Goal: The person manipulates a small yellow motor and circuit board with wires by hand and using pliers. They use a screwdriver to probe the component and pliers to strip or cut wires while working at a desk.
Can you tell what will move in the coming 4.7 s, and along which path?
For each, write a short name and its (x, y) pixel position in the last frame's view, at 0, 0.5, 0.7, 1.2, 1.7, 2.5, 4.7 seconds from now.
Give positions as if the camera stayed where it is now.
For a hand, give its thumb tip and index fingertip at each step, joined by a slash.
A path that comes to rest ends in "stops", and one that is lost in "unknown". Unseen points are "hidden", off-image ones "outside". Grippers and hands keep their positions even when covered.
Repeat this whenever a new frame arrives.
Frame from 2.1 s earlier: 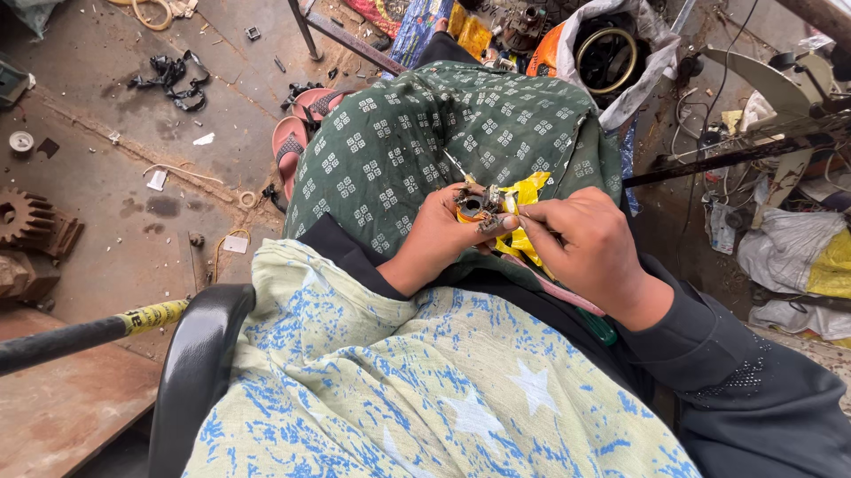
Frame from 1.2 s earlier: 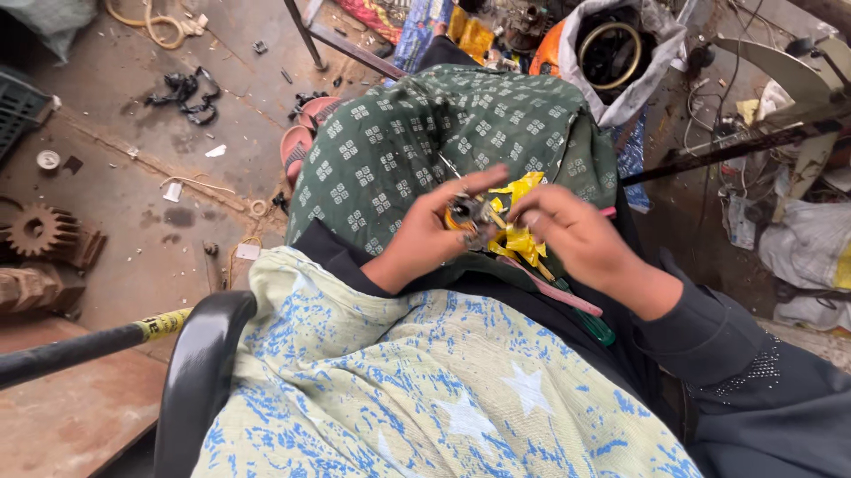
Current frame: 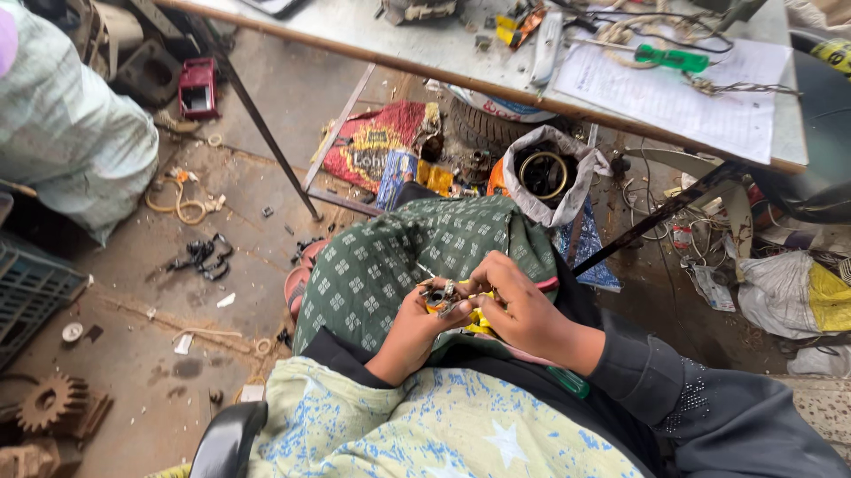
small yellow motor component: (440, 296) (440, 297) (442, 296) (442, 298) (428, 293) (429, 284) (465, 233)
left hand: (463, 305)/(460, 295) (466, 305)/(464, 294) (466, 306)/(459, 292) (469, 306)/(461, 290) (456, 298)/(454, 291) (455, 292)/(460, 284) (470, 244)/(474, 220)
right hand: (483, 299)/(474, 291) (493, 275)/(479, 272) (489, 284)/(473, 278) (482, 295)/(457, 271) (473, 300)/(458, 283) (483, 299)/(462, 276) (523, 135)/(513, 103)

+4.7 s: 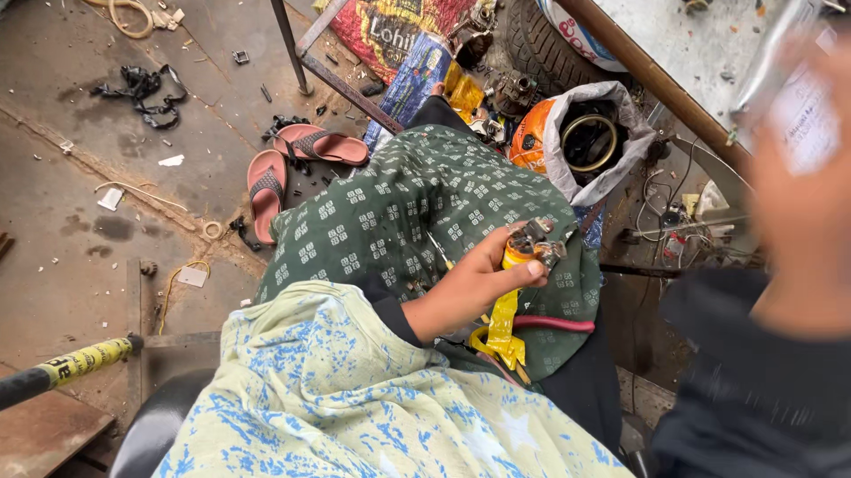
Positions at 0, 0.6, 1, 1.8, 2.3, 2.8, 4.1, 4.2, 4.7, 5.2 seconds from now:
small yellow motor component: (528, 248) (473, 293) (496, 331) (491, 328) (493, 336) (488, 337) (482, 343) (482, 341) (478, 331) (478, 334)
pliers with red and pink handles: (508, 340) (508, 340) (527, 363) (553, 344) (542, 340) (538, 342) (542, 351) (543, 350) (532, 342) (537, 356)
crumpled yellow tape strip: (503, 325) (503, 325) (503, 325) (471, 291) (458, 212) (458, 212) hidden hidden hidden hidden
left hand: (534, 268)/(541, 234) (481, 311)/(490, 285) (499, 351)/(495, 326) (488, 315)/(506, 340) (493, 325)/(494, 346) (486, 328)/(492, 350) (502, 371)/(497, 352) (494, 360)/(490, 338) (488, 349)/(482, 330) (481, 346)/(480, 320)
right hand: (701, 190)/(717, 145) (520, 372)/(517, 355) (564, 390)/(562, 373) (536, 395)/(557, 359) (543, 386)/(565, 353) (544, 388)/(569, 352) (542, 398)/(552, 356) (548, 404)/(550, 359) (548, 418)/(529, 364) (542, 409)/(540, 362)

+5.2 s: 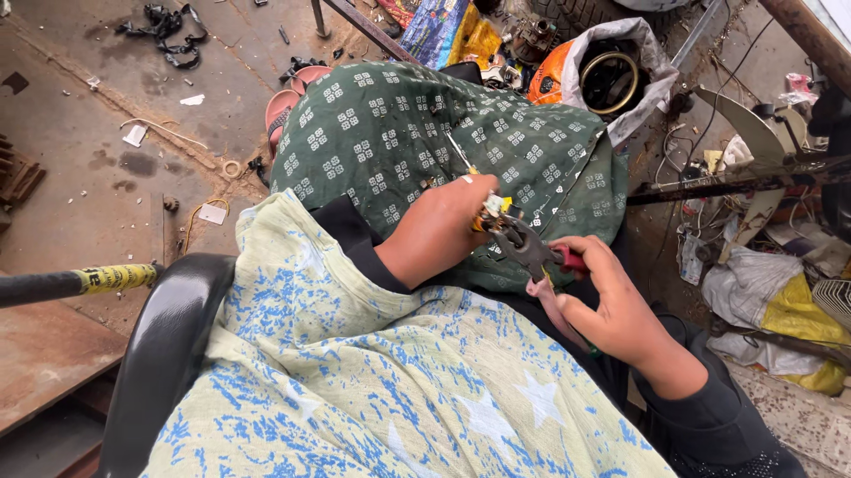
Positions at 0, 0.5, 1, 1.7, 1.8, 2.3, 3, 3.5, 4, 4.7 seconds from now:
small yellow motor component: (488, 214) (495, 232) (488, 266) (494, 263) (498, 255) (494, 228) (491, 205) (468, 211) (484, 173) outside
pliers with red and pink handles: (544, 267) (561, 266) (536, 278) (540, 268) (537, 262) (540, 245) (532, 231) (558, 226) (627, 210) (681, 181)
left hand: (490, 229)/(491, 196) (495, 239)/(500, 218) (490, 291)/(507, 270) (501, 290)/(525, 265) (509, 286)/(528, 259) (494, 248)/(500, 228) (497, 216)/(501, 197) (482, 239)/(488, 207) (482, 194)/(496, 159) outside
right hand: (551, 292)/(552, 244) (557, 289)/(579, 239) (539, 321)/(542, 239) (542, 310)/(545, 232) (541, 307)/(543, 222) (541, 262)/(547, 207) (533, 286)/(517, 240) (583, 257)/(575, 208) (636, 225)/(625, 190) (659, 241)/(657, 182)

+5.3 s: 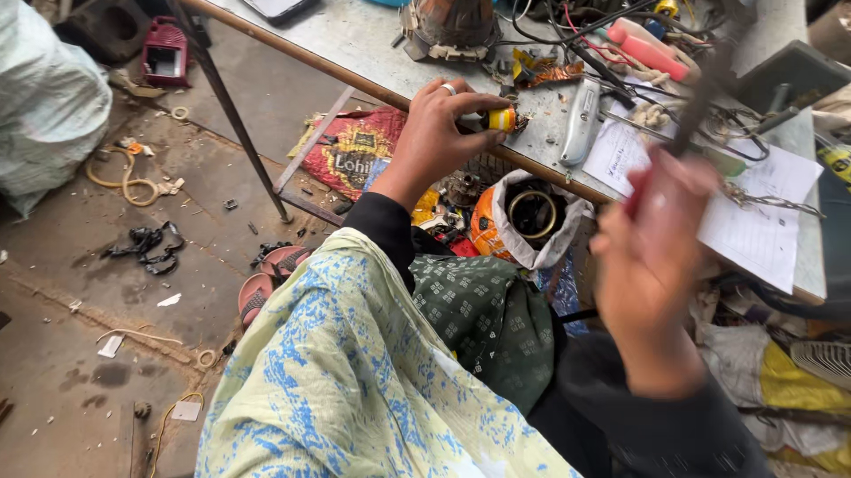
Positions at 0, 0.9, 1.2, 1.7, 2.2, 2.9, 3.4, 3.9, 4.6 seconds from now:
pliers with red and pink handles: (678, 153) (554, 147) (546, 153) (637, 86) (563, 158) (601, 107) (585, 138) (532, 159) (560, 152)
left hand: (500, 139)/(504, 105) (496, 136)/(484, 117) (494, 136)/(483, 117) (496, 137)/(486, 115) (498, 137)/(486, 113) (495, 134)/(477, 116) stops
right hand: (590, 224)/(644, 161) (565, 164)/(565, 117) (558, 156)/(559, 114) (576, 140)/(582, 102) (559, 185)/(557, 136) (565, 158)/(602, 95) (562, 211)/(582, 141) (535, 196)/(563, 121) (557, 171)/(565, 125)

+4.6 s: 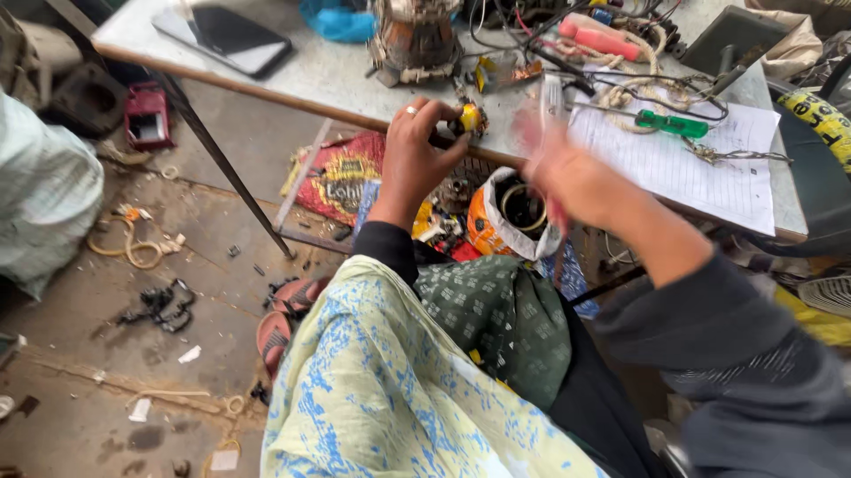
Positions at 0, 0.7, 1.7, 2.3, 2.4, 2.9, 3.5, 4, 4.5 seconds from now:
small yellow motor component: (468, 119) (459, 124) (450, 116) (456, 124) (459, 117) (462, 135) (459, 128) (462, 127) (453, 132)
pliers with red and pink handles: (535, 143) (528, 155) (508, 164) (536, 67) (534, 54) (516, 128) (517, 148) (552, 66) (519, 120)
right hand: (536, 161)/(533, 117) (535, 202)/(535, 137) (514, 208)/(510, 138) (535, 160)/(532, 89) (522, 167)/(513, 99) (521, 157)/(517, 89) (532, 157)/(526, 92) (526, 171)/(514, 106) (530, 138)/(524, 90)

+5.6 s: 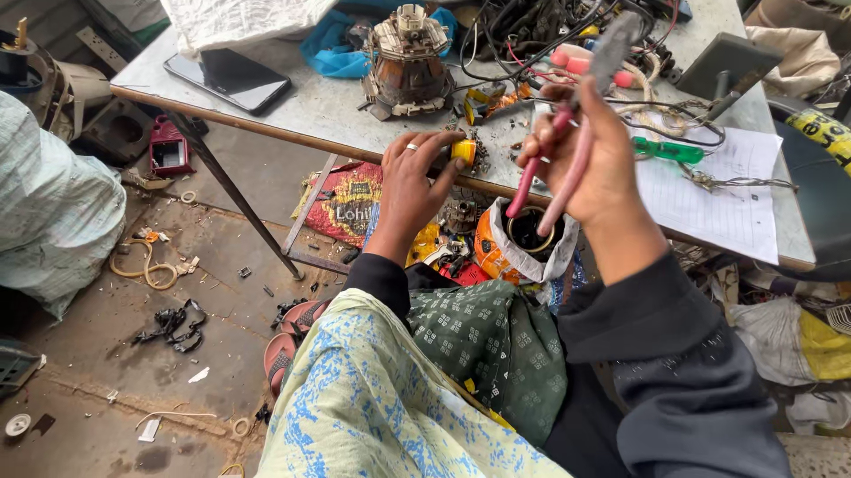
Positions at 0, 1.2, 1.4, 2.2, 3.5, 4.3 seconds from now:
small yellow motor component: (464, 153) (465, 138) (467, 137) (464, 153) (449, 146) (446, 120)
pliers with red and pink handles: (578, 113) (530, 50) (519, 64) (522, 86) (478, 71) (491, 72)
left hand: (461, 164)/(457, 138) (461, 149)/(454, 126) (465, 147)/(456, 125) (459, 166)/(454, 143) (437, 161)/(441, 136) (440, 138)/(433, 111)
right hand: (591, 85)/(558, 96) (552, 31)/(541, 54) (515, 32)/(509, 58) (528, 49)/(517, 63) (492, 32)/(479, 39) (506, 23)/(490, 49)

